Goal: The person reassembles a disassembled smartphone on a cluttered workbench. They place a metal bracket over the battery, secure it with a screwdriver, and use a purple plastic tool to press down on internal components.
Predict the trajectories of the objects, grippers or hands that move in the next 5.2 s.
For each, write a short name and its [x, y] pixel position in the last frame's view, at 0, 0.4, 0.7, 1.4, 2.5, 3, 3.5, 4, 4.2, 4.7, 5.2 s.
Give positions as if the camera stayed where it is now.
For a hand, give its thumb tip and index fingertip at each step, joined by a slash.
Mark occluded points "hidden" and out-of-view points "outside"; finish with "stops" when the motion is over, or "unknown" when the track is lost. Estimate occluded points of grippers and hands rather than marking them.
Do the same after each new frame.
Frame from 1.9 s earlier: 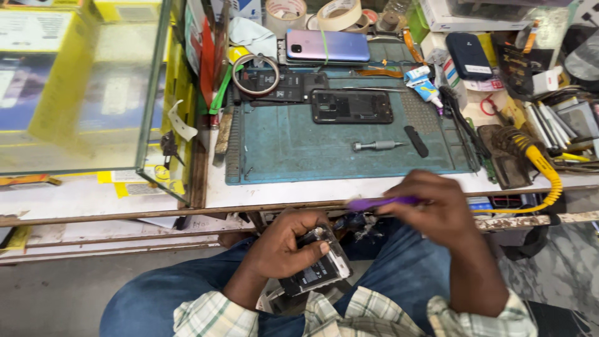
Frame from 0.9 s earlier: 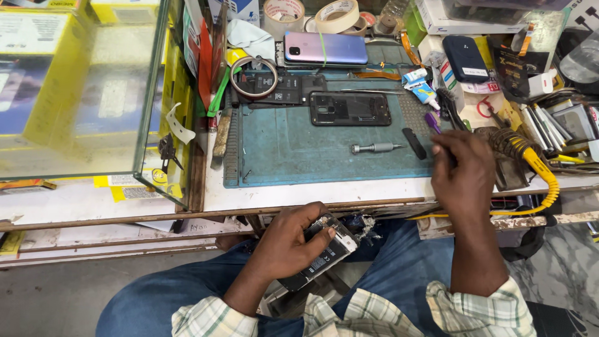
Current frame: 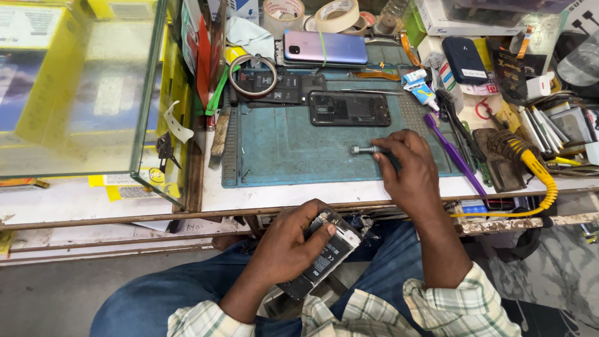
opened smartphone with exposed battery: [320, 255] [319, 253] [317, 250] [313, 237] [310, 240] [312, 242] [308, 244] [322, 213] [332, 212] [326, 182] [321, 156]
silver precision screwdriver: [373, 150] [430, 144] [466, 148] [394, 208] [352, 224] [367, 206] [370, 212] [387, 202] [394, 198] [398, 194] [413, 188]
small black phone bracket: [415, 144] [415, 144] [415, 144] [358, 189] [323, 204] [327, 208] [326, 211] [343, 192] [352, 188] [362, 175] [358, 156]
left hand: [333, 227]/[327, 224] [328, 222]/[329, 221] [321, 213]/[325, 212] [314, 205]/[317, 189] [302, 196]/[309, 208] [307, 202]/[315, 210] [307, 202]/[314, 211] [343, 234]/[306, 171] [357, 245]/[343, 174] [339, 209]/[358, 155] [334, 181]/[360, 138]
right hand: [377, 156]/[377, 142] [417, 151]/[433, 140] [447, 151]/[449, 143] [363, 201]/[364, 182] [332, 219]/[329, 191] [346, 216]/[343, 213] [344, 216]/[338, 218] [357, 207]/[350, 206] [364, 201]/[357, 201] [377, 192]/[371, 183] [393, 184]/[386, 178]

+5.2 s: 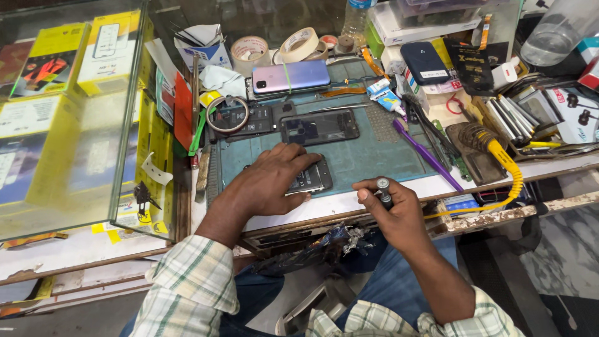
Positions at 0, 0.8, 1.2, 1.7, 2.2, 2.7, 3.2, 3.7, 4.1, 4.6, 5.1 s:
silver precision screwdriver: [385, 194] [384, 122] [353, 77] [356, 84] [350, 87] [340, 100] [344, 99] [335, 122] stops
left hand: [301, 200]/[317, 156] [301, 191]/[314, 151] [319, 187]/[314, 149] [325, 198]/[317, 165] [331, 222]/[316, 172] stops
right hand: [360, 194]/[355, 189] [371, 136]/[370, 118] [337, 93]/[344, 78] [342, 96]/[348, 69] [338, 102]/[354, 62] [333, 110]/[343, 74] [336, 110]/[348, 67] [328, 133]/[331, 95] stops

